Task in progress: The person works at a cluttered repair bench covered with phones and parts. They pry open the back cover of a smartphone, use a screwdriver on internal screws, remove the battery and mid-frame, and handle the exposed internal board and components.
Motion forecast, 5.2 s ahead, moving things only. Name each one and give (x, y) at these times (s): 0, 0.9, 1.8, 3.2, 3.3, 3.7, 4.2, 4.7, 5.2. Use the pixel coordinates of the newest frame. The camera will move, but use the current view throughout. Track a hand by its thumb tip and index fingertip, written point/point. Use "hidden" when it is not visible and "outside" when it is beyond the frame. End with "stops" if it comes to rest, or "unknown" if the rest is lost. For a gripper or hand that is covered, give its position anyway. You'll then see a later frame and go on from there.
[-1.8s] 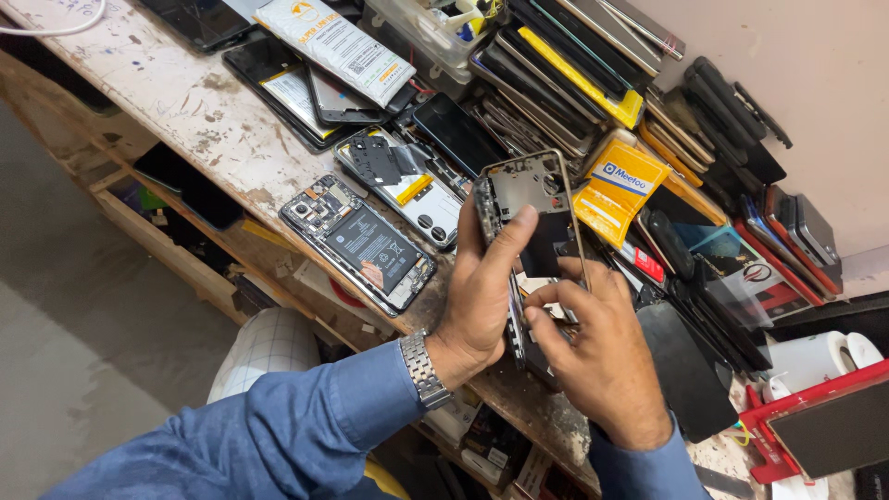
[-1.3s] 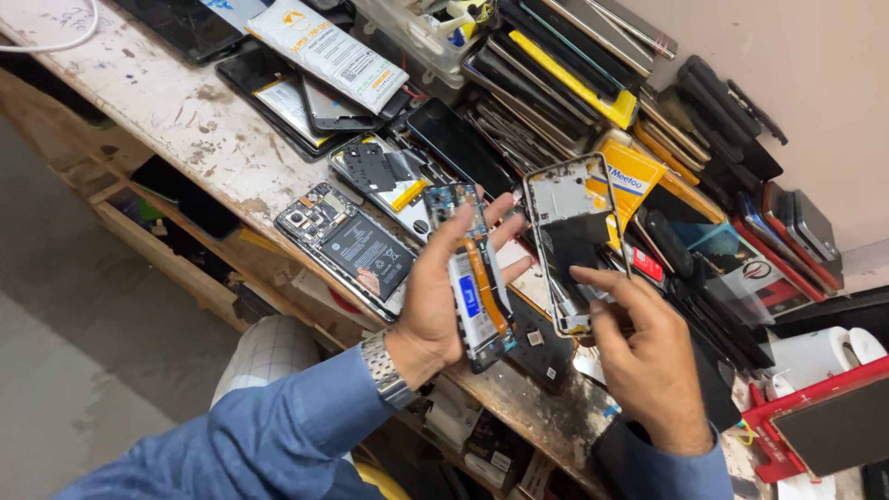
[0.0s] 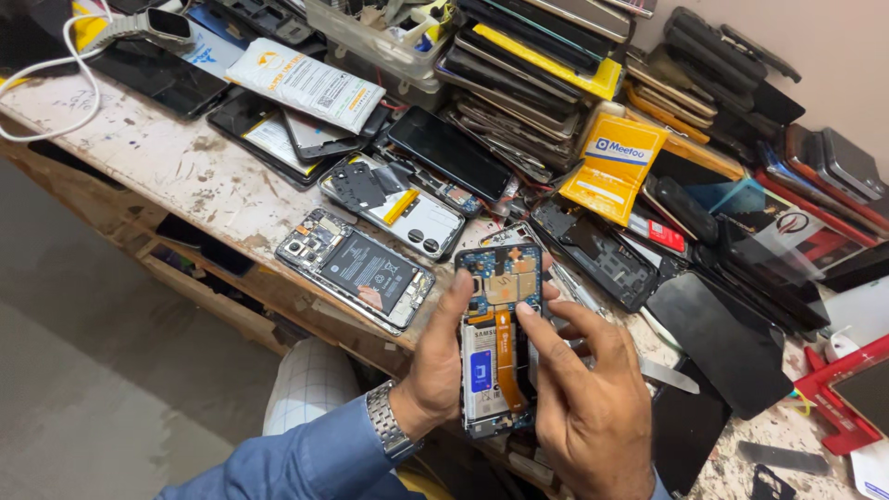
opened Samsung phone with blue board: (500, 337) (512, 345) (485, 313) (497, 308) (497, 307) (498, 308) (499, 312) (472, 306) (469, 308)
black flex ribbon cable: (524, 354) hidden (509, 323) (521, 317) (521, 317) (523, 318) (523, 324) (501, 318) (499, 321)
left hand: (457, 272)/(538, 263) (474, 283)/(549, 304) (417, 227)/(522, 229) (437, 225)/(518, 227) (436, 223)/(516, 224) (435, 227)/(519, 223) (449, 232)/(529, 239) (409, 261)/(510, 250) (405, 278)/(500, 248)
right hand: (542, 360)/(524, 311) (522, 341)/(531, 323) (579, 383)/(581, 364) (555, 386)/(541, 365) (558, 387)/(541, 366) (551, 385)/(541, 372) (539, 387)/(534, 378) (542, 391)/(547, 371) (522, 409)/(523, 384)

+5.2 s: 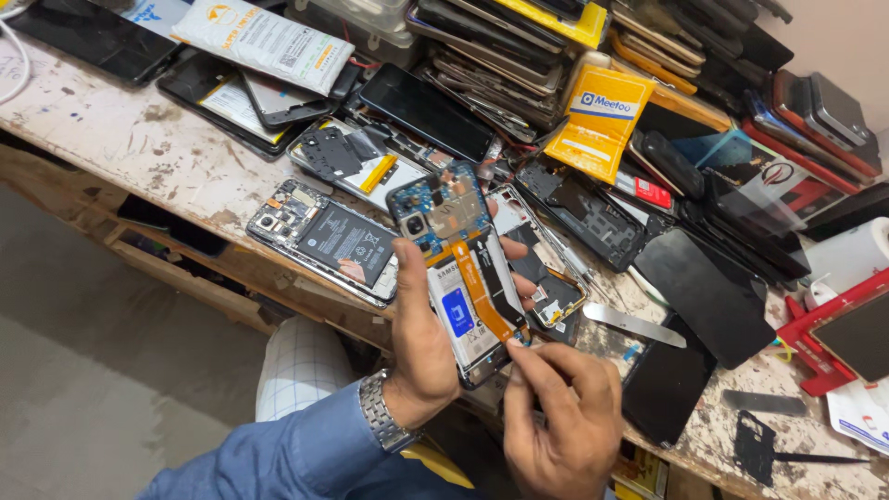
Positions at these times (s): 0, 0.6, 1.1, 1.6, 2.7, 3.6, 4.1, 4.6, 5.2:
opened Samsung phone with blue board: (460, 272) (497, 304) (507, 302) (523, 309) (531, 322) (579, 339) (568, 342) (556, 336) (552, 335)
left hand: (391, 243)/(490, 208) (442, 257)/(532, 241) (469, 258)/(550, 244) (494, 281)/(570, 293) (495, 274)/(560, 310) (564, 432)/(573, 265) (557, 440)/(560, 268) (544, 430)/(545, 261) (539, 421)/(524, 271)
right hand: (518, 371)/(518, 346) (531, 326)/(521, 275) (534, 325)/(529, 276) (537, 334)/(535, 300) (498, 358)/(570, 273) (571, 379)/(596, 323) (592, 388)/(590, 335) (579, 383)/(571, 335) (573, 377)/(560, 333)

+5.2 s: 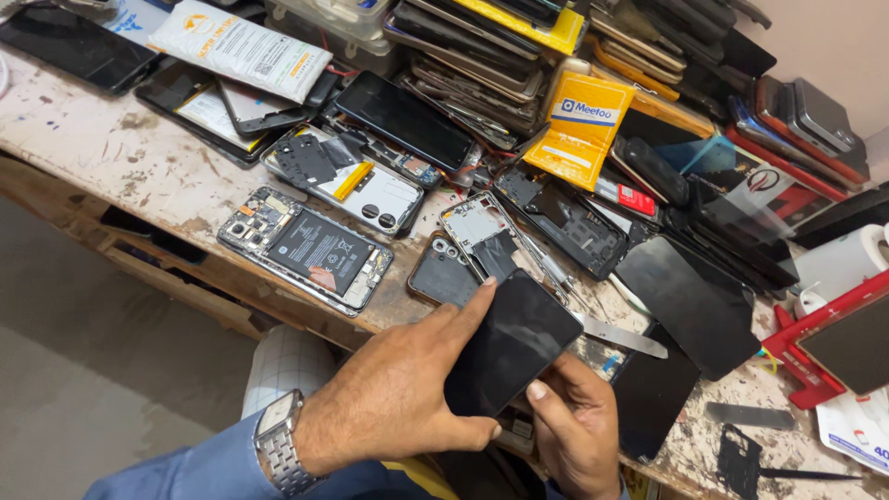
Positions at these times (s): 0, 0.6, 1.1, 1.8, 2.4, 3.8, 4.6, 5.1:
left hand: (488, 435)/(479, 277) (489, 426)/(483, 274) (490, 424)/(482, 273) (489, 422)/(485, 274) (492, 425)/(488, 271) (497, 424)/(496, 270) stops

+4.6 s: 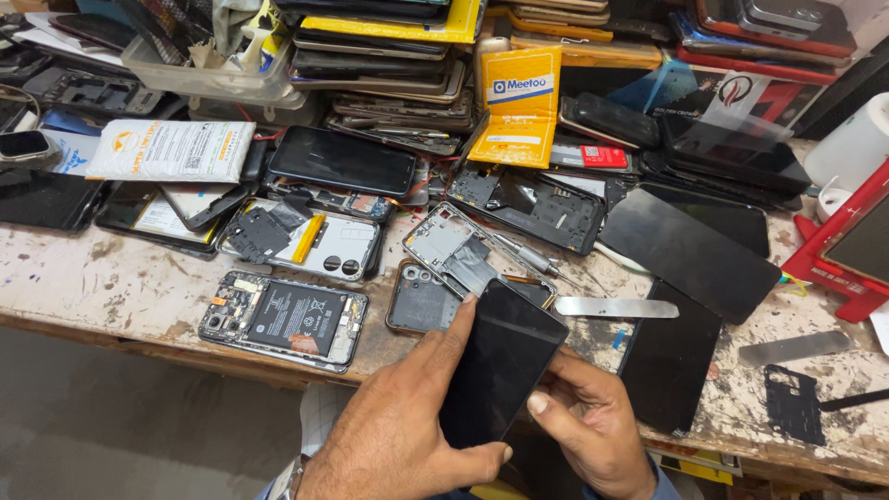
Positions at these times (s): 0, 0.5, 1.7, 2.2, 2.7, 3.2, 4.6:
opened Samsung phone with blue board: (500, 364) (500, 364) (502, 365) (502, 365) (503, 369) (460, 363) (491, 358)
black flex ribbon cable: hidden hidden hidden hidden hidden (483, 387) (509, 379)
left hand: (496, 456)/(458, 292) (499, 454)/(459, 292) (500, 456)/(462, 295) (499, 454)/(459, 293) (499, 468)/(462, 295) (436, 348)/(521, 362) (447, 317)/(539, 350)
right hand: (534, 400)/(513, 353) (537, 402)/(514, 354) (537, 402)/(514, 352) (538, 401)/(515, 352) (539, 409)/(520, 358) (529, 396)/(523, 349) (523, 344)/(533, 334)

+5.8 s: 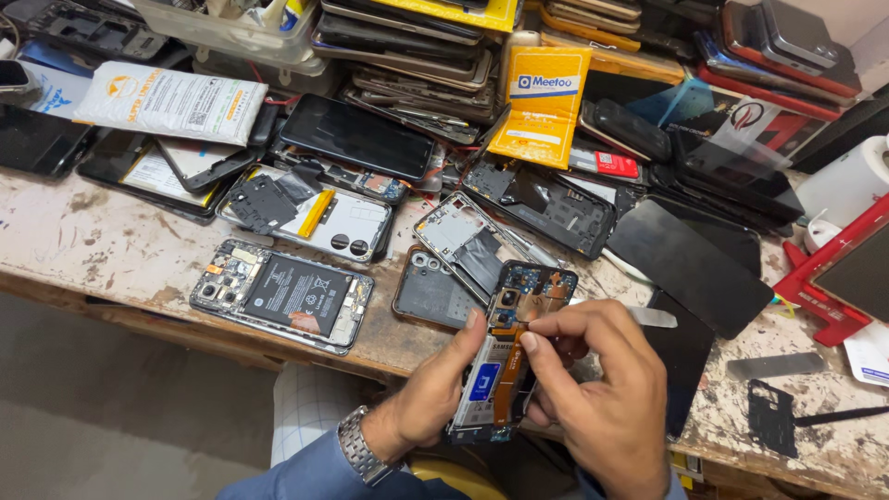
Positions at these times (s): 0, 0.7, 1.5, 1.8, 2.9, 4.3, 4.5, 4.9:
opened Samsung phone with blue board: (510, 353) (506, 352) (503, 352) (501, 356) (501, 350) (483, 338) stops
black flex ribbon cable: (524, 381) (522, 379) (521, 376) (519, 380) (521, 375) (507, 358) stops
left hand: (471, 311)/(548, 334) (469, 309)/(535, 325) (462, 304)/(529, 318) (458, 297)/(548, 328) (452, 293)/(558, 324) (427, 288)/(538, 315) (430, 291)/(536, 316) (432, 301)/(534, 318)
right hand: (533, 341)/(541, 323) (514, 342)/(525, 323) (527, 368)/(546, 357) (545, 384)/(562, 368) (548, 411)/(568, 380) (524, 440)/(538, 417) (531, 437)/(547, 401) (529, 433)/(540, 397)

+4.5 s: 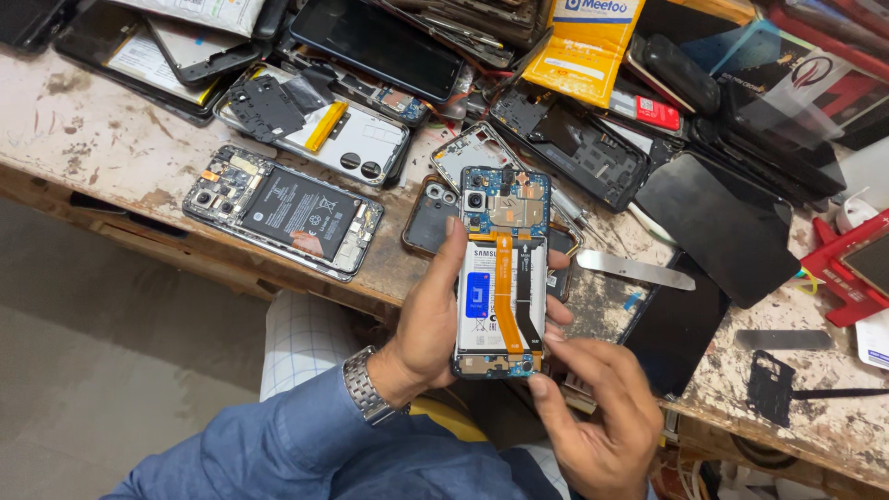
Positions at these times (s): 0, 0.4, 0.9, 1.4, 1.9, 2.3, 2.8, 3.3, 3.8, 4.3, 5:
opened Samsung phone with blue board: (501, 272) (504, 277) (501, 277) (496, 277) (497, 279) (498, 279) (498, 280) (500, 279) (499, 280) (467, 245) (483, 252)
black flex ribbon cable: (524, 296) (525, 297) (526, 294) (525, 292) hidden hidden hidden (534, 295) (536, 362) (520, 396) (504, 429)
left hand: (449, 216)/(559, 255) (451, 227)/(556, 257) (451, 232)/(550, 251) (446, 234)/(544, 250) (439, 233)/(547, 250) (434, 232)/(549, 251) (476, 241)/(549, 254) (526, 288)/(551, 252) (518, 292)/(542, 244) (493, 280)/(516, 229) (500, 294)/(523, 249)
right hand: (536, 377)/(558, 343) (534, 373)/(551, 338) (545, 367)/(550, 341) (546, 365)/(550, 344) (566, 359)/(558, 346) (567, 361)/(559, 348) (565, 362)/(561, 347) (553, 367)/(563, 345) (556, 368)/(565, 343) (625, 379)/(629, 364) (531, 438)/(527, 428)

